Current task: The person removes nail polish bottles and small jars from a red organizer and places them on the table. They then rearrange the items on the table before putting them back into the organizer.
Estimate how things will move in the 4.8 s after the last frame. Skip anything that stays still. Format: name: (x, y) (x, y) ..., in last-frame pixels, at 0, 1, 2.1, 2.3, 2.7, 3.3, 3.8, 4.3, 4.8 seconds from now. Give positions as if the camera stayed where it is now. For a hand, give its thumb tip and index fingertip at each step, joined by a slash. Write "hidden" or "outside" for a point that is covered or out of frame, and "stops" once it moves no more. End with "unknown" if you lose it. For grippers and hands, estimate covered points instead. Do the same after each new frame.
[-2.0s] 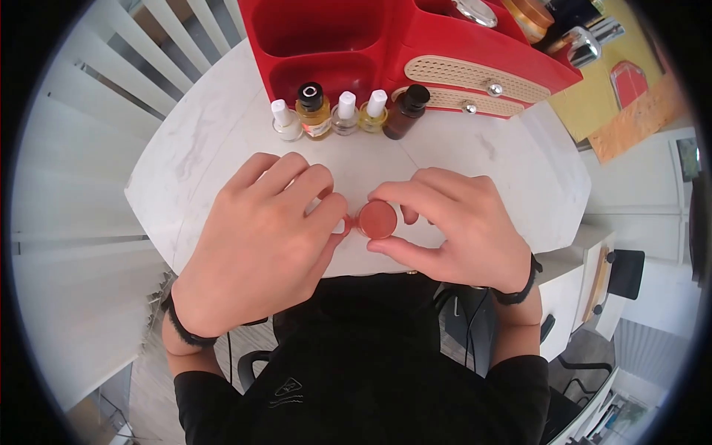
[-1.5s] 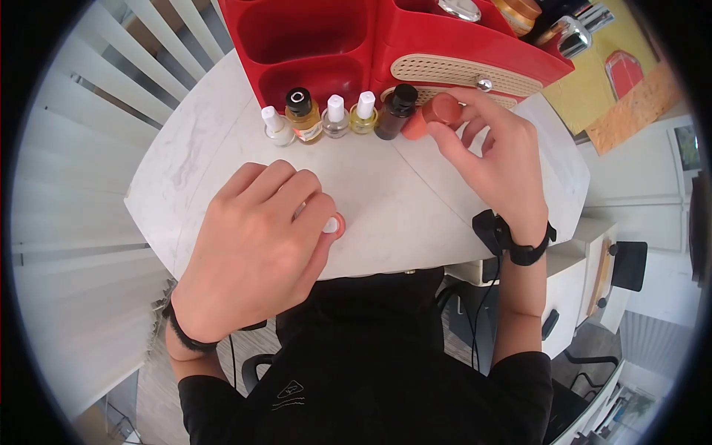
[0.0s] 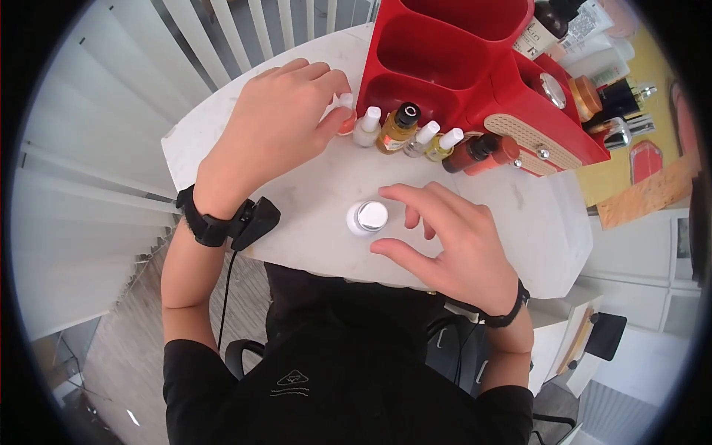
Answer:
coral bottle with round cap: (493, 156) (493, 156) (508, 166) (505, 183) (457, 253) (432, 248) (427, 253) stops
dark brown bottle with black cap: (471, 152) (471, 152) (480, 150) (479, 148) (479, 152) (389, 215) (388, 244) stops
white pump bottle: (367, 218) (349, 154) (346, 140) stops
yellow nail polish bottle: (443, 146) (443, 146) (443, 146) (443, 146) (443, 146) (443, 146) (441, 147) (447, 222) (443, 252)
left hand: (338, 108)/(338, 95) (341, 181)/(335, 149) (471, 170)/(472, 137) (472, 168)/(468, 137) (468, 168)/(462, 138) (380, 232)/(386, 192) (368, 260)/(384, 222) (347, 200)/(352, 160) (342, 140)/(341, 110)
right hand: (380, 248)/(389, 199) (378, 194)/(384, 145) (496, 174)/(522, 156) (498, 192)/(523, 168) (461, 266)/(473, 227) (432, 266)/(442, 225) (453, 160)/(458, 142) (463, 229)/(466, 215) (451, 264)/(452, 248)

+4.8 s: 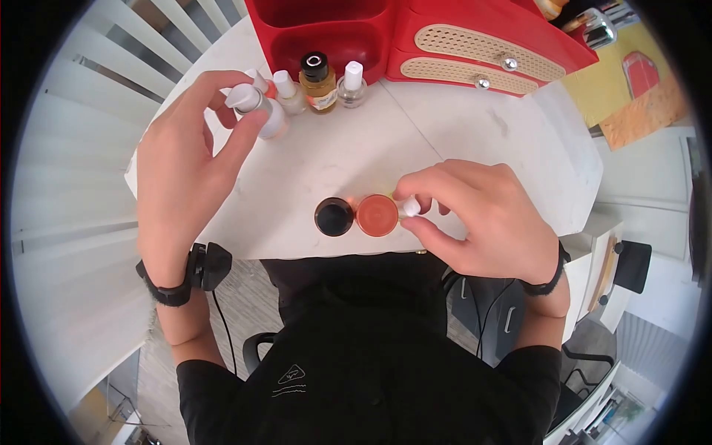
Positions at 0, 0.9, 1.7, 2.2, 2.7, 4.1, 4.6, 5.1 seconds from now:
white pump bottle: (257, 111) (286, 213) (292, 220) stops
amber oil bottle with black cap: (318, 82) (318, 82) (318, 82) (318, 82) (317, 107) (320, 181) (320, 181) hidden
orange nail polish bottle: (263, 83) (263, 83) (263, 83) hidden hidden (272, 88) (335, 106) (392, 166)
clear nail polish bottle: (352, 86) (358, 93) (431, 194) stops
milky white nail polish bottle: (288, 93) (288, 93) (288, 93) (291, 92) (289, 94) (336, 119) (415, 168) (423, 170)
left hand: (253, 116)/(244, 87) (283, 226)/(279, 202) (245, 154)/(248, 114) (279, 92)/(286, 67) (274, 94)/(280, 75) (258, 82)/(257, 72) (310, 101)/(320, 84) (380, 170)/(387, 160)
right hand: (418, 217)/(409, 200) (372, 91)/(375, 78) (448, 204)/(443, 185) (421, 133)/(396, 95) (341, 104)/(321, 75) (369, 113)/(367, 109) (443, 171)/(436, 159) (461, 188)/(445, 164)

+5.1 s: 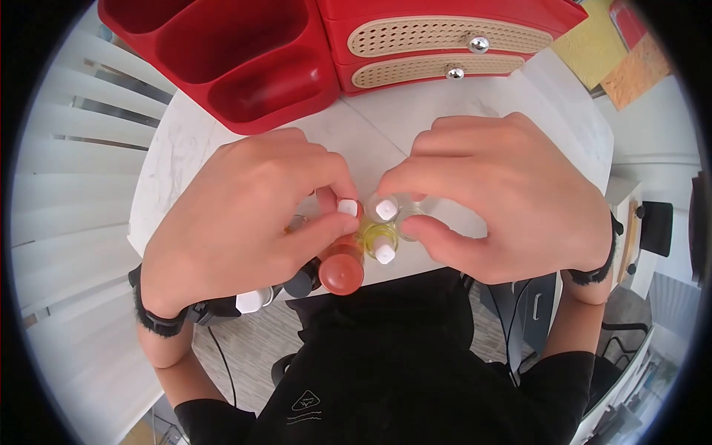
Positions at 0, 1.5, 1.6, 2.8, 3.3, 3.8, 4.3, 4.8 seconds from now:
coral bottle with round cap: (342, 267) (342, 267) (342, 267) (246, 133) (240, 129) stops
dark brown bottle with black cap: (300, 280) (300, 280) (300, 280) (300, 280) (300, 280) (279, 217) (317, 112) (321, 108)
white pump bottle: (256, 299) (256, 299) (256, 299) (256, 299) (256, 299) (244, 263) (272, 132) (282, 120)
amber oil bottle with black cap: hidden (275, 239) (274, 239) (221, 144) stops
left hand: (335, 219)/(340, 206) (251, 257)/(271, 223) (251, 260)/(270, 225) (210, 138)/(202, 118) (208, 263)/(191, 211) (243, 277)/(231, 254) (264, 125)/(259, 102) (275, 107)/(264, 84)
right hand: (433, 219)/(405, 200) (357, 264)/(316, 237) (357, 283)/(312, 260) (258, 125)/(254, 105) (277, 210)/(224, 166) (319, 213)/(280, 192) (333, 97)/(332, 68) (335, 89)/(340, 69)

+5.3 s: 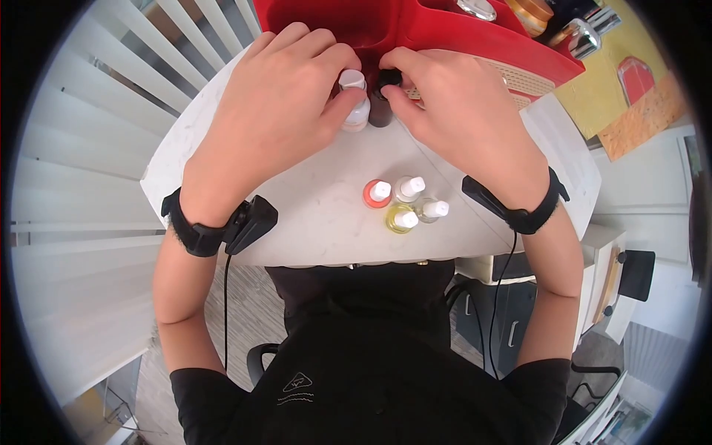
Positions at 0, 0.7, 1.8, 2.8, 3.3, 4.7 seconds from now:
orange nail polish bottle: (378, 192) (380, 191) (417, 116) (412, 109) stops
yellow nail polish bottle: (402, 218) (402, 218) (402, 218) (341, 158) (310, 131) (312, 126)
clear nail polish bottle: (431, 209) (431, 209) (431, 209) (392, 184) (339, 127) (337, 134)
milky white nail polish bottle: (409, 188) (414, 185) (442, 113) (445, 104) (445, 104) (440, 102)
left hand: (346, 89)/(342, 71) (366, 198)/(384, 182) (415, 102)/(420, 92) (338, 170)/(339, 150) (312, 131)/(301, 119) (268, 76)/(275, 75)
right hand: (395, 89)/(398, 72) (433, 183)/(432, 176) (455, 98)/(458, 97) (412, 187)/(410, 175) (348, 126)/(345, 115) (451, 105)/(453, 97)

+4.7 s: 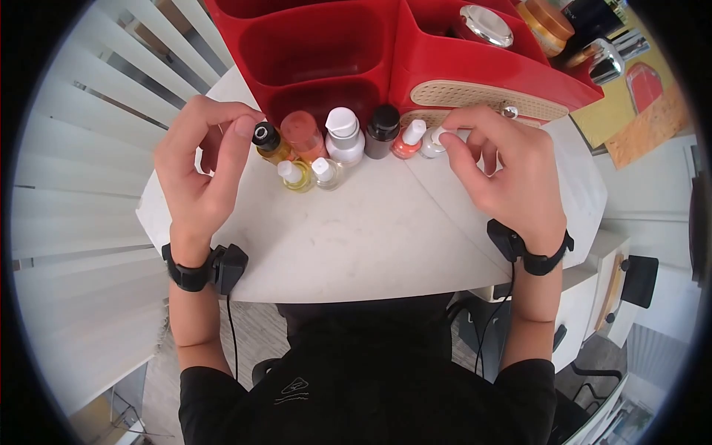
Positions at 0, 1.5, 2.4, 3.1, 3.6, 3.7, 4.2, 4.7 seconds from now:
coral bottle with round cap: (304, 136) (304, 136) (304, 136) (304, 136) (304, 136) (304, 136) (304, 136) (298, 151)
dark brown bottle with black cap: (380, 131) (380, 131) (380, 131) (380, 131) (380, 131) (380, 131) (380, 138) (392, 204)
orange nail polish bottle: (408, 140) (408, 140) (405, 145) (403, 234) (400, 244) stops
yellow nail polish bottle: (294, 175) (339, 275) (338, 258) stops
clear nail polish bottle: (326, 172) (326, 172) (323, 178) (315, 218) (306, 264) stops
milky white nail polish bottle: (436, 141) (370, 273) (373, 248) stops
left hand: (242, 120)/(249, 119) (325, 281)/(336, 269) (312, 196)/(308, 168) (303, 225)/(311, 207) (282, 270)/(297, 242) (273, 239)/(288, 210) (286, 154)/(302, 109) (273, 166)/(297, 122)
right hand: (450, 142)/(452, 133) (384, 272)/(383, 265) (419, 159)/(420, 140) (412, 235)/(412, 231) (413, 245)/(409, 223) (418, 208)/(410, 177) (389, 146)/(386, 110) (414, 214)/(394, 178)

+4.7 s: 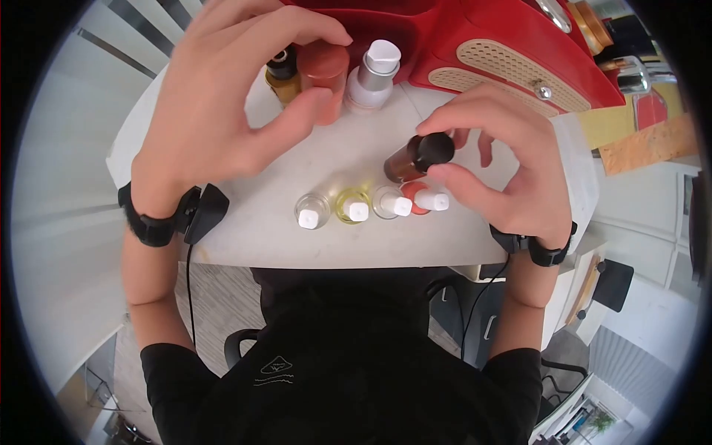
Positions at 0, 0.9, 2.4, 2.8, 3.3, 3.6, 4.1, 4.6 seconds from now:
coral bottle with round cap: (323, 78) (327, 178) (327, 178) (327, 178) (327, 178) (332, 176) (342, 88) (357, 81)
dark brown bottle with black cap: (418, 158) (424, 169) (424, 169) (424, 169) (424, 169) (424, 169) (424, 169) (455, 134)
white pump bottle: (373, 77) (373, 76) (460, 154) (460, 159) (420, 99) (412, 89) (422, 86) (422, 86)
amber oil bottle with black cap: (284, 76) (284, 76) (377, 166) stops
left hand: (285, 94)/(329, 44) (284, 147)/(316, 86) (329, 135)/(372, 143) (286, 168)/(365, 140) (305, 238)/(363, 140) (306, 222)/(344, 147) (328, 126)/(340, 76) (343, 106)/(354, 43)
right hand: (443, 171)/(431, 127) (388, 95)/(379, 52) (456, 174)/(435, 139) (454, 185)/(430, 143) (417, 138)/(414, 93) (417, 129)/(420, 77) (448, 186)/(447, 134) (465, 145)/(465, 108)

